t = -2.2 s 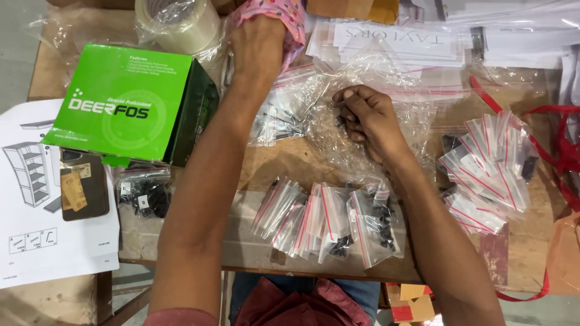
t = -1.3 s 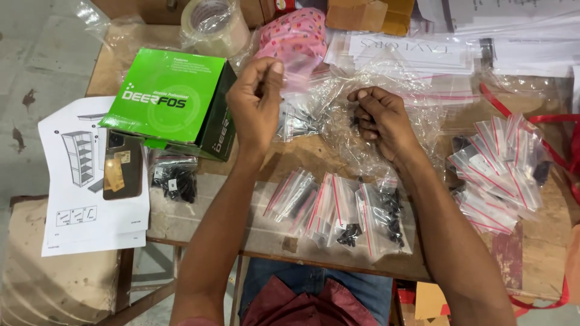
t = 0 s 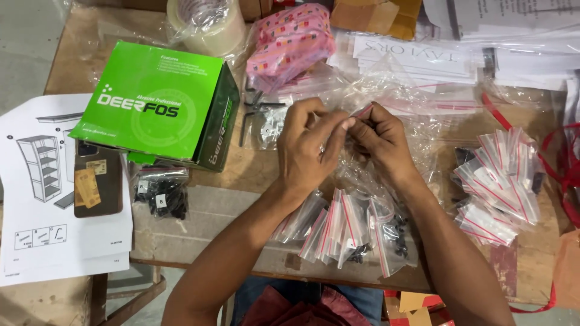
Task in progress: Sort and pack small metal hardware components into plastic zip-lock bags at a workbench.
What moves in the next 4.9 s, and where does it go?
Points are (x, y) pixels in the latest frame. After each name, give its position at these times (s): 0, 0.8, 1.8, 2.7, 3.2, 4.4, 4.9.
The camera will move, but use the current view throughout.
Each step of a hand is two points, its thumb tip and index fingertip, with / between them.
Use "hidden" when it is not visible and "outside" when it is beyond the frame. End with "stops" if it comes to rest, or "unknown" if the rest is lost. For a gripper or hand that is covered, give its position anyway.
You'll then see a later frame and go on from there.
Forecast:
small clear zip-lock bag with red strip: (357, 118) (342, 124) (351, 136) (333, 137) (335, 140) (337, 146) (337, 146)
handful of small black screws: hidden hidden hidden (385, 135) hidden (384, 131) (375, 129)
left hand: (344, 124)/(343, 111) (341, 130)/(344, 118) (330, 165)/(354, 102) (345, 141)/(340, 120) (349, 149)/(343, 124) (355, 154)/(346, 135) (354, 154)/(346, 134)
right hand: (352, 121)/(354, 128) (349, 128)/(347, 137) (363, 130)/(360, 141) (384, 122)/(363, 114) (373, 126)/(363, 137) (393, 107)/(374, 117) (378, 117)/(363, 113)

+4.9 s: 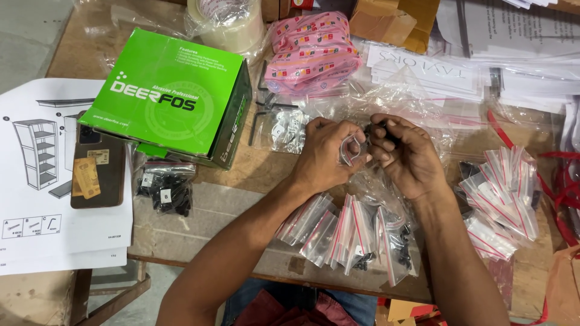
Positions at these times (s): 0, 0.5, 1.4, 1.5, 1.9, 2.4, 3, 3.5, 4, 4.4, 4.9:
handful of small black screws: (390, 136) hidden hidden hidden (387, 139) (386, 137) hidden hidden (386, 141) (399, 149) (393, 146)
right hand: (393, 125)/(378, 120) (380, 135)/(371, 148) (384, 135)/(370, 132) (379, 139)/(365, 140) (409, 122)/(388, 111) (395, 133)/(384, 108) (408, 120)/(379, 126) (370, 146)/(372, 144) (399, 123)/(385, 109) (402, 120)/(385, 124) (384, 137)/(363, 120)

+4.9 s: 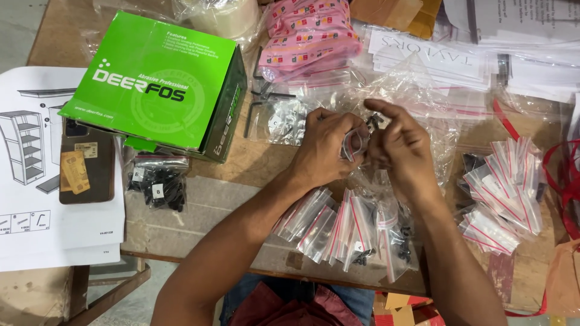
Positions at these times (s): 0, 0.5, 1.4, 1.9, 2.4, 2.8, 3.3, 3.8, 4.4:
small clear zip-lock bag with red strip: (353, 144) (353, 144) (354, 144) (355, 144) (351, 140) (345, 135) (345, 135) (350, 134) (353, 132)
large crumpled clear plastic bag: (399, 139) (399, 139) (399, 139) (399, 139) (399, 139) (399, 139) (421, 146) (425, 156) (433, 143)
left hand: (360, 158)/(362, 132) (367, 156)/(362, 134) (365, 152)/(362, 128) (369, 154)/(357, 131) (369, 150)/(362, 131) (365, 141)/(355, 126) (365, 142)/(356, 125) (364, 140)/(359, 121) (364, 141)/(361, 121)
right hand: (388, 127)/(365, 108) (397, 114)/(384, 94) (398, 113)/(389, 98) (381, 134)/(401, 83) (455, 123)/(468, 108) (392, 228)/(391, 167) (493, 172)/(495, 154) (468, 215)/(472, 189) (460, 179)/(462, 159)

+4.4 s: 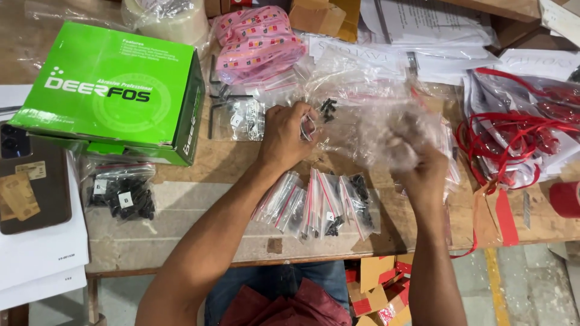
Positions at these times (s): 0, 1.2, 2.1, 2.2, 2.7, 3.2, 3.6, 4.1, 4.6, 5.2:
small clear zip-lock bag with red strip: (307, 126) (309, 126) (308, 126) (309, 125) (304, 118) (314, 111) (325, 104) (305, 102) (315, 102) (314, 98)
large crumpled clear plastic bag: (372, 122) (361, 132) (355, 145) stops
handful of small black screws: hidden hidden hidden hidden hidden (308, 124) (328, 112) (304, 114) (310, 119) (305, 112)
left hand: (317, 133)/(312, 115) (318, 133)/(312, 114) (323, 133)/(312, 113) (323, 133)/(313, 113) (303, 120)/(286, 73) (324, 130)/(310, 96) (322, 116)/(310, 95) (293, 97)/(298, 95) (312, 122)/(302, 102) (310, 122)/(295, 105)
right hand: (397, 148)/(394, 133) (350, 127)/(346, 119) (323, 122)/(318, 108) (323, 116)/(314, 90) (316, 124)/(306, 105) (337, 91)/(334, 94) (343, 90)/(340, 91) (313, 125)/(311, 108) (320, 113)/(317, 113) (319, 118)/(314, 108)

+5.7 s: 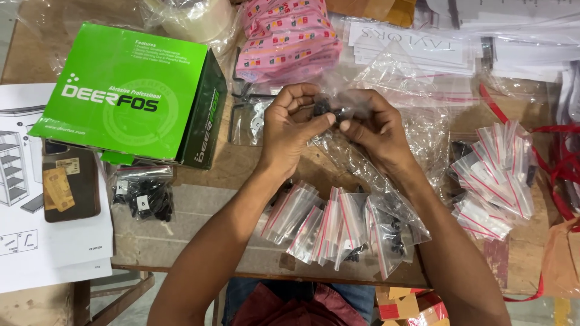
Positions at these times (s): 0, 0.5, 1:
right hand: (345, 124)/(345, 97) (350, 117)/(348, 97) (360, 107)/(355, 108)

